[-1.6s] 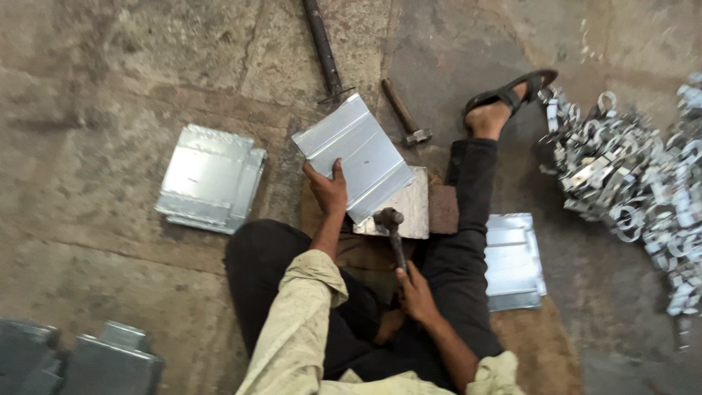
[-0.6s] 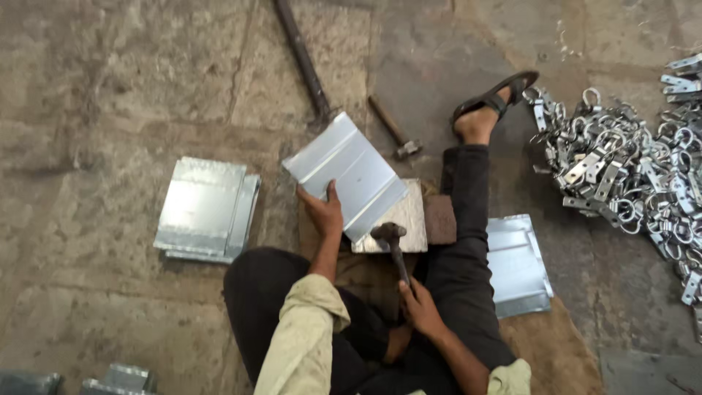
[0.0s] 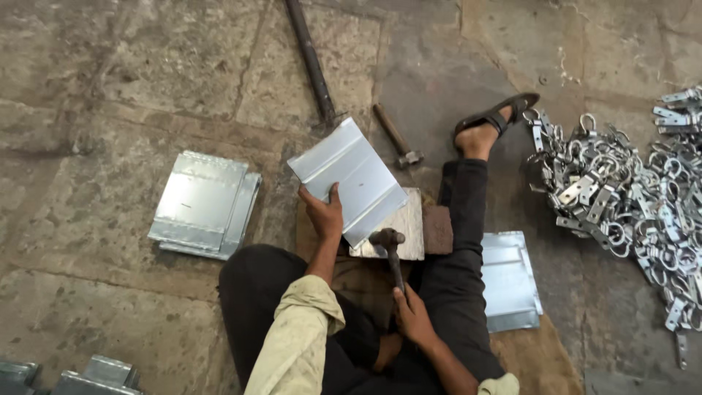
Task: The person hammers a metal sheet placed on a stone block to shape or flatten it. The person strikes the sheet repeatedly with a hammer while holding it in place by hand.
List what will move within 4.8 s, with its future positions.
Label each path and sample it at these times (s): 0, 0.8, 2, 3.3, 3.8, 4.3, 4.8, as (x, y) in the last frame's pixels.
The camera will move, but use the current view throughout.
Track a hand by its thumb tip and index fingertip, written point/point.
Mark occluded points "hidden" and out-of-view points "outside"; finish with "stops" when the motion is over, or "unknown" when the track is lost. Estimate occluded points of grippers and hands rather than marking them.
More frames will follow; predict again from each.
dark-handled ball-peen hammer: (396, 269) (612, 352) (636, 316) (625, 297) (489, 230) (462, 219) (422, 239)
left hand: (338, 183)/(304, 179) (338, 182)/(306, 178) (329, 184)/(302, 181) (335, 187)/(304, 185) (333, 188)/(306, 185) (332, 190)/(297, 192) (333, 186)/(299, 185)
right hand: (397, 288)/(392, 292) (529, 316)/(505, 311) (596, 330)/(528, 298) (584, 310)/(540, 283) (483, 257)/(464, 265) (457, 242)/(449, 257) (434, 252)/(434, 256)

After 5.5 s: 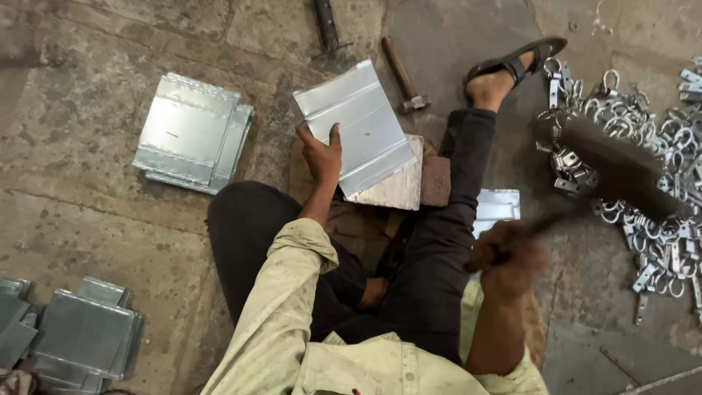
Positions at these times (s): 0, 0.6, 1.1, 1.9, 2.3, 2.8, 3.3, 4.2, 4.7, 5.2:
dark-handled ball-peen hammer: (559, 214) (574, 194) (482, 185) (619, 264) (455, 192) (413, 208) (426, 229) (446, 216) (402, 215) (408, 212)
right hand: (525, 237)/(495, 233) (533, 228)/(506, 232) (483, 212)/(465, 230) (533, 256)/(500, 250) (457, 221)/(444, 240) (420, 230)/(413, 244) (412, 249)/(408, 246) (444, 246)/(429, 263) (406, 241)/(398, 252) (411, 230)/(407, 243)

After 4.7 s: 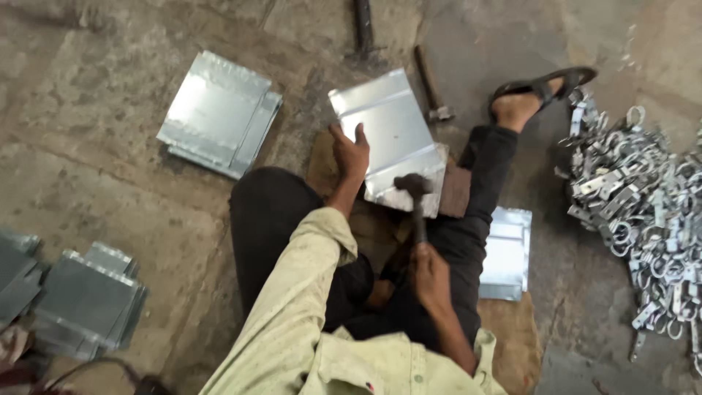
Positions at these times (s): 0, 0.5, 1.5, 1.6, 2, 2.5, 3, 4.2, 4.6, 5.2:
ridged shiny metal sheet: (384, 134) (385, 134) (380, 138) (375, 139) (363, 150) (383, 160) (359, 158) (373, 146) (375, 150) (373, 143)
dark-handled ball-peen hammer: (419, 219) (426, 217) (430, 224) (445, 215) (455, 230) (449, 224) (432, 227) (423, 234) (626, 365) (617, 294)
left hand: (361, 124)/(336, 120) (359, 127)/(339, 125) (357, 142)/(322, 130) (350, 148)/(319, 135) (338, 134)/(330, 122) (379, 168)/(366, 144) (319, 175)/(304, 160) (345, 108)/(324, 114) (338, 110)/(323, 115) (334, 101)/(323, 111)
right hand: (420, 246)/(411, 256) (428, 235)/(421, 248) (435, 242)/(420, 255) (447, 236)/(431, 248) (455, 241)/(439, 252) (448, 237)/(433, 248) (434, 237)/(420, 250) (424, 260)/(416, 273) (539, 294)/(525, 284) (558, 292)/(539, 280)

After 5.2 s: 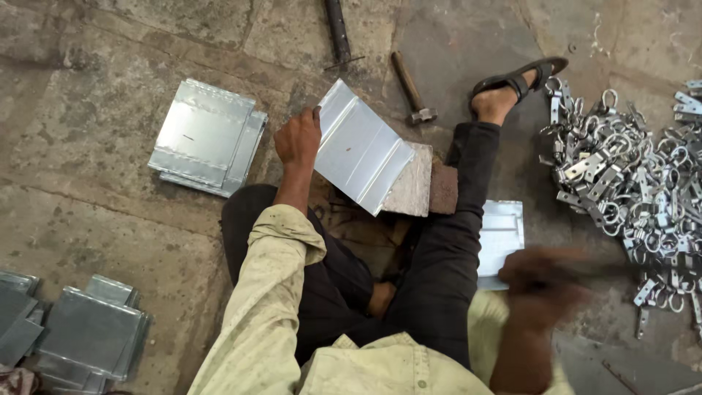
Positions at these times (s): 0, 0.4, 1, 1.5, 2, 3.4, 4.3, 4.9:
dark-handled ball-peen hammer: (603, 272) (415, 219) (418, 219) (638, 322) (634, 251) (490, 198) (502, 185) (494, 192)
left hand: (317, 109)/(307, 119) (318, 111)/(309, 120) (318, 117)/(309, 126) (317, 116)/(307, 125) (316, 118)/(308, 124) (314, 125)/(302, 133) (316, 121)/(303, 132) (315, 119)/(303, 130)
right hand: (548, 275)/(528, 266) (430, 250)/(426, 255) (439, 251)/(434, 253) (565, 284)/(533, 256) (608, 266)/(560, 246) (475, 227)/(460, 232) (502, 231)/(483, 250) (493, 240)/(478, 263)

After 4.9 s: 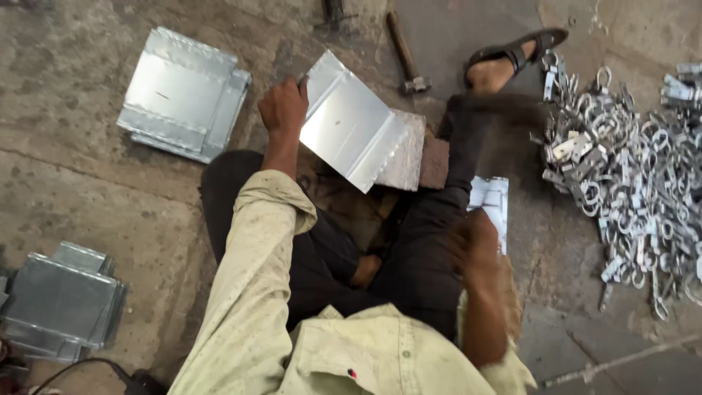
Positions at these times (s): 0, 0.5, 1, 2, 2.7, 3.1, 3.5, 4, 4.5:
ridged shiny metal sheet: (349, 121) (351, 125) (352, 123) (350, 116) (352, 118) (348, 114) (355, 119) (390, 134) (379, 128)
dark-handled ball-peen hammer: (488, 170) (426, 186) (404, 201) (531, 264) (405, 203) (410, 180) (431, 202) stops
left hand: (307, 82)/(293, 94) (307, 82)/(294, 93) (305, 83)/(292, 94) (299, 81)/(288, 90) (299, 82)/(286, 77) (296, 82)/(284, 83) (318, 103)/(309, 103) (340, 150)/(361, 143) (420, 137)/(405, 106)
right hand: (482, 217)/(465, 239) (437, 219)/(429, 234) (421, 231)/(414, 237) (462, 265)/(450, 251) (417, 229)/(409, 237) (419, 209)/(413, 218) (435, 221)/(421, 237) (445, 221)/(423, 235) (433, 220)/(420, 233)

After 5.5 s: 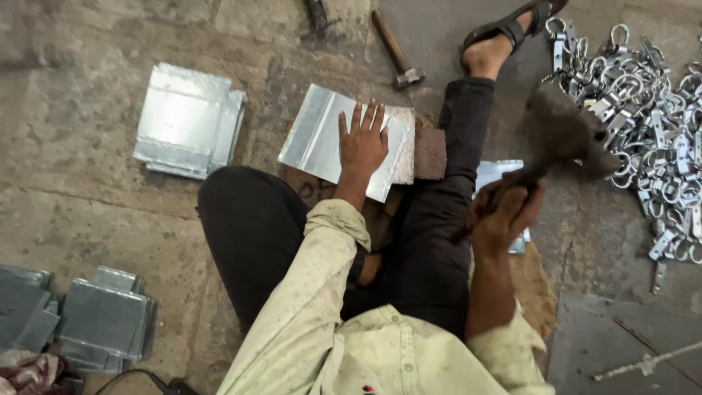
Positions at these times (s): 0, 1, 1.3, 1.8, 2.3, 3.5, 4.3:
dark-handled ball-peen hammer: (526, 176) (442, 143) (441, 146) (424, 156) (446, 162) (426, 186) (442, 193)
left hand: (385, 127)/(380, 102) (385, 120)/(377, 97) (382, 117)/(374, 93) (382, 119)/(375, 95) (382, 115)/(375, 93) stops
right hand: (511, 189)/(498, 181) (440, 158)/(439, 162) (437, 158)/(437, 160) (430, 162)/(432, 164) (439, 176)/(438, 182) (427, 191)/(430, 198) (447, 200)/(442, 215)

